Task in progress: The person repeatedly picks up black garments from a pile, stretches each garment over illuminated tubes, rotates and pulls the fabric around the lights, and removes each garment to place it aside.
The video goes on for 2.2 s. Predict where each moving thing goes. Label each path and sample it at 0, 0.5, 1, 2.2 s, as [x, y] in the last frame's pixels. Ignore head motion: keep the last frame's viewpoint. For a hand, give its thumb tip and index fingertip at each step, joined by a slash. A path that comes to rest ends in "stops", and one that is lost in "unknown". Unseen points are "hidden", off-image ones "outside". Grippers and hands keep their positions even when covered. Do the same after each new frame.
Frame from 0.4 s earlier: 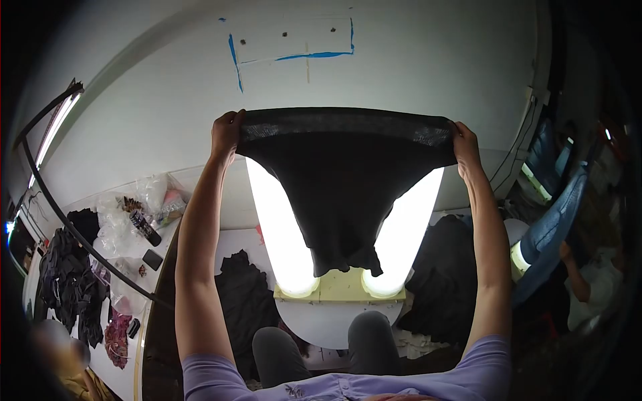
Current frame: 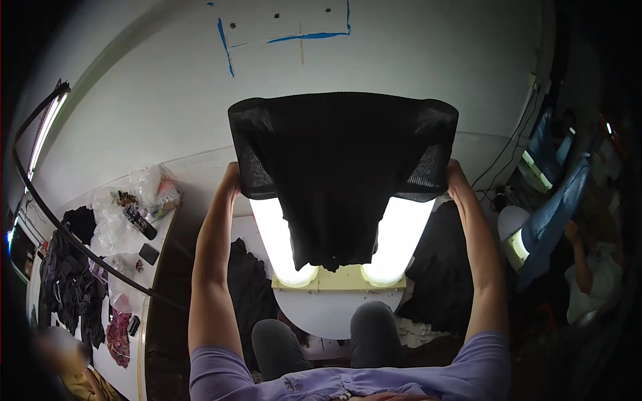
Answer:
black garment: [341, 165] [342, 175] [348, 172] [336, 182]
left hand: [250, 161]/[260, 162] [262, 221]/[263, 222] [257, 226]/[259, 232] [273, 170]/[277, 174]
right hand: [433, 161]/[428, 162] [424, 217]/[417, 218] [423, 226]/[420, 227] [439, 166]/[450, 131]

